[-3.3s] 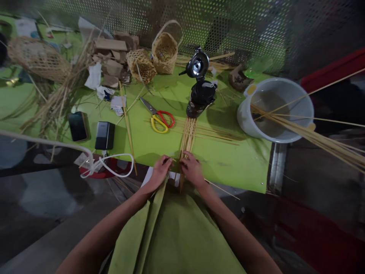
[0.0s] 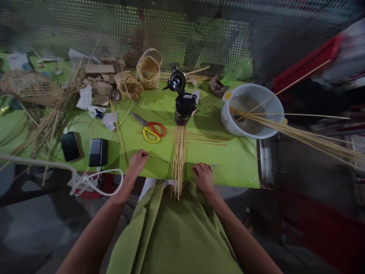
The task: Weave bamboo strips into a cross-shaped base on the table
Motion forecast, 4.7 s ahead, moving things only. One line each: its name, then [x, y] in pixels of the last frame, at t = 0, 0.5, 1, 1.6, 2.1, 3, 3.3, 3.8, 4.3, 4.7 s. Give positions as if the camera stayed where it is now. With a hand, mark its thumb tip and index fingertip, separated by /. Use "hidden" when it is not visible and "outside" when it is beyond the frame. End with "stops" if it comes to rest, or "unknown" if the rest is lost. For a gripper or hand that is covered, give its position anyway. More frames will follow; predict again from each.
thin bamboo strip: [184, 165] [178, 158] [179, 158] [180, 157] [182, 152] [184, 151] [183, 149] [182, 146] stops
left hand: [147, 156]/[148, 156] [152, 156]/[152, 148] [168, 159]/[168, 160] [170, 159]/[173, 156] [171, 153]/[177, 150] [172, 151]/[178, 147] [173, 150]/[177, 148] [172, 149]/[178, 145] stops
right hand: [194, 168]/[192, 170] [192, 164]/[190, 165] [190, 162]/[190, 164] [187, 161]/[187, 162] [187, 154]/[187, 157] [187, 153]/[186, 154] [187, 151]/[187, 154] [187, 151]/[186, 152] stops

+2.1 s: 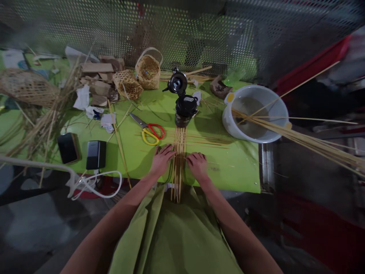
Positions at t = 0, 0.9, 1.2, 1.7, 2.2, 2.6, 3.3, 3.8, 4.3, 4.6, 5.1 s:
thin bamboo strip: [181, 155] [184, 153] [183, 152] [182, 149] [182, 147] [183, 147] [181, 148] [182, 148] [182, 144] stops
left hand: [171, 156]/[177, 153] [172, 154]/[177, 150] [172, 153]/[177, 151] [172, 152]/[178, 148] [173, 150]/[178, 147] [172, 150]/[176, 149] [172, 151]/[175, 150] [172, 151]/[176, 149] [172, 150]/[176, 148] [172, 150]/[175, 150] [172, 149]/[177, 145]
right hand: [187, 158]/[187, 160] [187, 156]/[186, 157] [187, 154]/[186, 157] [187, 154]/[185, 155] [188, 152]/[186, 153] [187, 151]/[186, 154] [187, 151]/[186, 154] [190, 152]/[189, 155] [188, 151]/[185, 149] [188, 150]/[186, 152] [189, 150]/[185, 149]

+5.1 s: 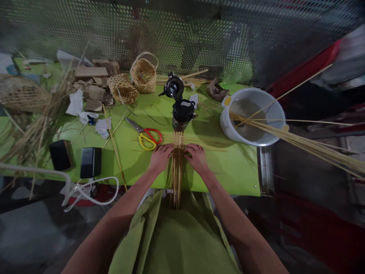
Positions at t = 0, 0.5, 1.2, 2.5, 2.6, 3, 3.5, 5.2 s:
left hand: [170, 154]/[175, 150] [169, 153]/[176, 151] [170, 154]/[175, 151] [174, 152]/[178, 151] [175, 152]/[177, 152] [176, 150]/[177, 151] [167, 155]/[174, 149] [176, 150]/[178, 150]

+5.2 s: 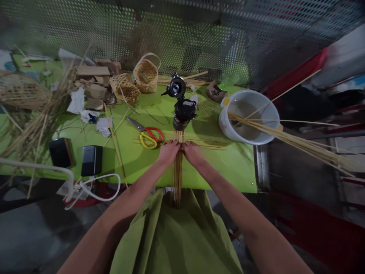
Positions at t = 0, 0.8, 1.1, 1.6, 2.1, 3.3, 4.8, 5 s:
left hand: [177, 148]/[178, 149] [177, 148]/[179, 148] [178, 149]/[179, 150] [176, 149]/[179, 148] [170, 149]/[174, 148] [171, 149]/[174, 146] [174, 149]/[177, 145] [170, 158]/[175, 148]

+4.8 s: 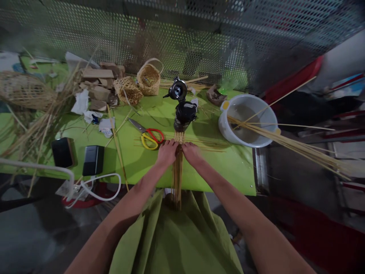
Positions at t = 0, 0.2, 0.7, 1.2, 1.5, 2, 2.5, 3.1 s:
left hand: [174, 151]/[177, 147] [170, 160]/[175, 150] [157, 162]/[159, 151] [162, 163]/[166, 153] [173, 165]/[177, 156] [162, 162]/[168, 151] [162, 151]/[166, 141] [148, 136]/[150, 126]
right hand: [184, 149]/[182, 150] [182, 153]/[181, 150] [176, 176]/[175, 163] [175, 172]/[175, 161] [177, 171]/[175, 160] [169, 170]/[173, 158] [170, 160]/[172, 148] [171, 153]/[174, 144]

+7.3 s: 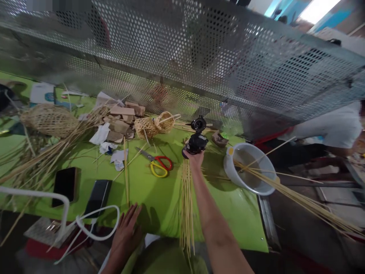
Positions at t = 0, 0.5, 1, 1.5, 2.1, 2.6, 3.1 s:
left hand: [135, 223]/[141, 206] [144, 216]/[148, 201] [175, 207]/[180, 194] [182, 221]/[188, 209] [188, 211]/[193, 198] stops

